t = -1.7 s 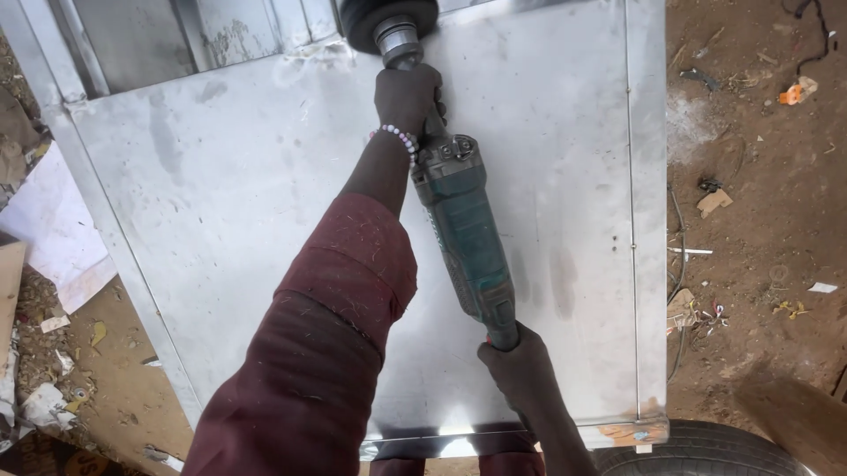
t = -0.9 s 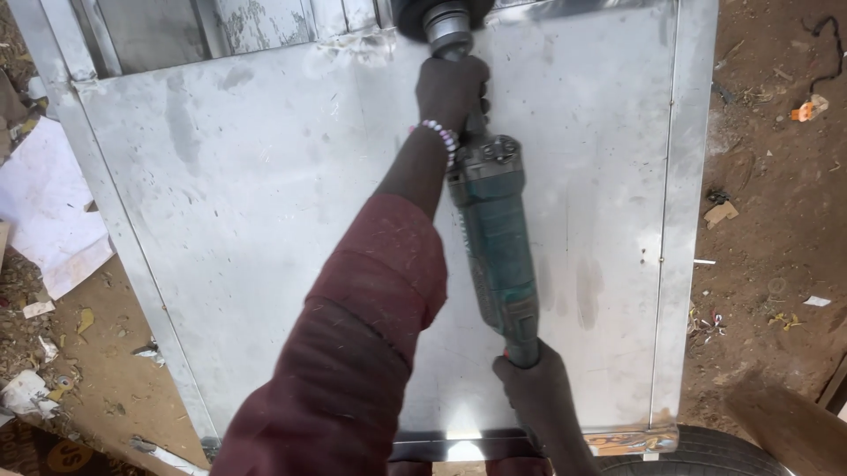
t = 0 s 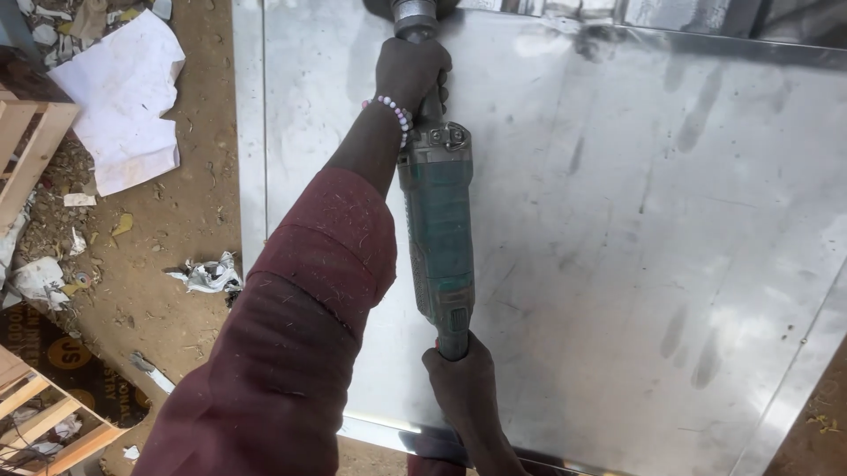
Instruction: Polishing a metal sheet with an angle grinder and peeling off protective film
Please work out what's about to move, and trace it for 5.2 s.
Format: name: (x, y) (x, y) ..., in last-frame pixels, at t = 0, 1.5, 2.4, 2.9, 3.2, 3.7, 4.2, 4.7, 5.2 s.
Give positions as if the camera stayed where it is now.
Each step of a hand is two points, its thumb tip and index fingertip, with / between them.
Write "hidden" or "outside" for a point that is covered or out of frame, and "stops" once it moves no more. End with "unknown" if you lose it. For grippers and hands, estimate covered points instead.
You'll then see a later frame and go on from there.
teal grinder with black buffing wheel: (437, 161) (330, 135) (358, 188) (317, 165) (362, 163) (316, 176) (382, 151) (335, 154) (502, 171)
left hand: (438, 68)/(438, 68) (346, 36)/(339, 41) (343, 35)/(334, 42) (298, 54)/(285, 65) (333, 45)/(324, 44) (294, 68)/(285, 71) (370, 48)/(367, 39) (339, 62)/(330, 53) (524, 63)/(518, 58)
right hand: (435, 357)/(437, 356) (339, 323)/(342, 321) (413, 333)/(414, 322) unknown

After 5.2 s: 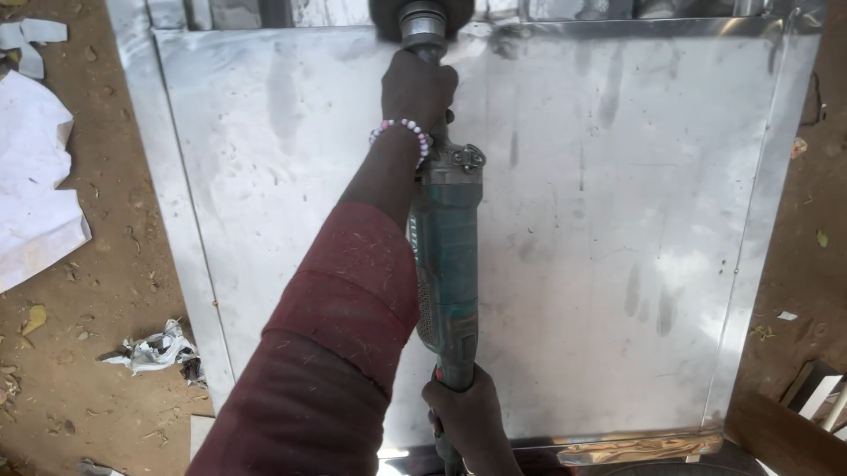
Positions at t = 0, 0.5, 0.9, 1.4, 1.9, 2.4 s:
teal grinder with black buffing wheel: (446, 185) (497, 191) (544, 197) (756, 183) (676, 177) (711, 202)
left hand: (444, 79)/(436, 75) (511, 87)/(503, 84) (543, 92)/(535, 91) (789, 82)/(763, 84) (687, 81)/(683, 83) (746, 105)/(731, 109)
right hand: (432, 393)/(441, 391) (502, 379)/(507, 378) (549, 380)/(549, 379) (679, 357)/(684, 361) (669, 360)/(662, 353) (682, 375)/(685, 379)

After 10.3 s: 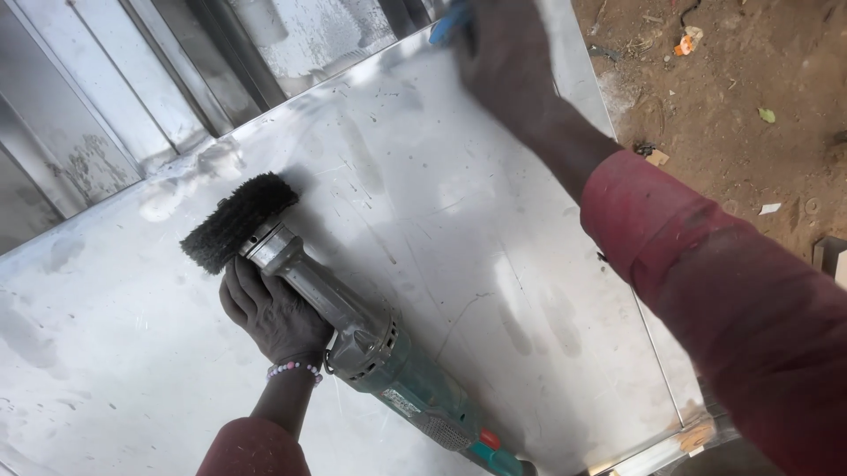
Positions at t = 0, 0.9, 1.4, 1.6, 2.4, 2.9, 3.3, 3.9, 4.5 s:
teal grinder with black buffing wheel: (367, 354) (356, 355) (353, 351) (347, 347) (255, 401) (220, 407) stops
blue polishing compound block: (450, 24) (488, 8) outside (319, 81) (179, 145) (149, 159) outside outside outside
left hand: (308, 273)/(263, 251) (307, 280)/(270, 256) (306, 277)/(278, 255) (315, 278)/(272, 248) (314, 259)/(280, 230) (191, 341)/(136, 333) (106, 420)/(55, 429) (108, 421)/(60, 427) (118, 413)/(69, 421)
right hand: outside/(499, 11) (324, 87)/(315, 82) outside/(529, 1) (325, 85)/(318, 62) (194, 177)/(165, 148) (151, 175)/(139, 162) outside outside outside

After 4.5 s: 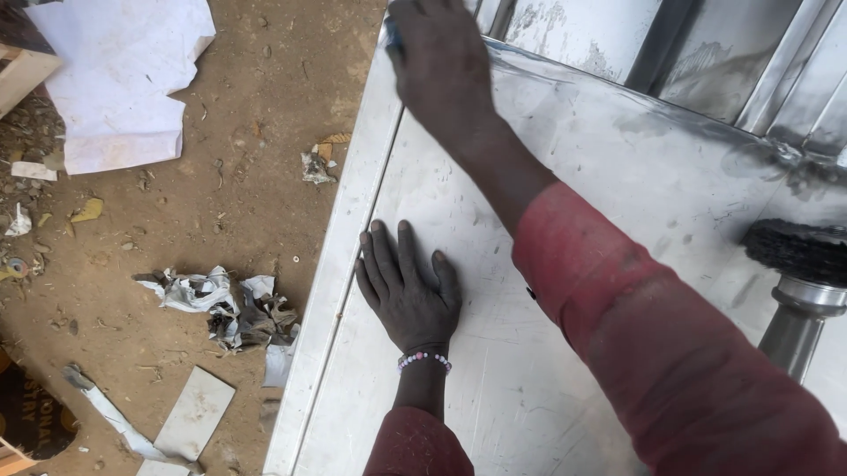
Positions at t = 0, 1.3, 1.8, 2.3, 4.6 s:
blue polishing compound block: (393, 36) hidden hidden (693, 133) hidden
left hand: (441, 255)/(405, 225) (432, 252)/(398, 223) (428, 253)/(393, 223) (425, 253)/(389, 224) (405, 255)/(371, 226)
right hand: (393, 57)/(397, 35) (457, 44)/(450, 47) (518, 62)/(544, 26) (699, 141)/(694, 122) unknown

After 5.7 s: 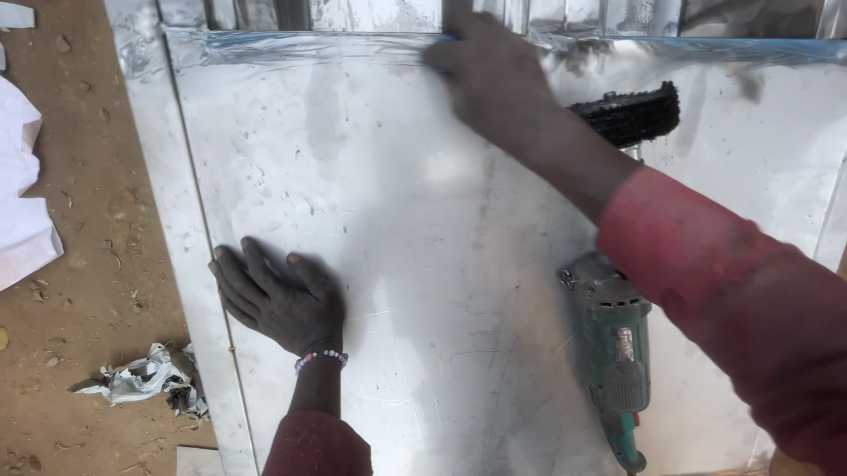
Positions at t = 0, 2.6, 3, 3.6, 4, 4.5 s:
teal grinder with black buffing wheel: (610, 294) (607, 297) (845, 408) outside outside outside
left hand: (292, 257)/(246, 243) (540, 188)/(503, 181) (661, 207)/(615, 222) outside/(835, 149) (806, 118)/(777, 111) (806, 120)/(791, 120)

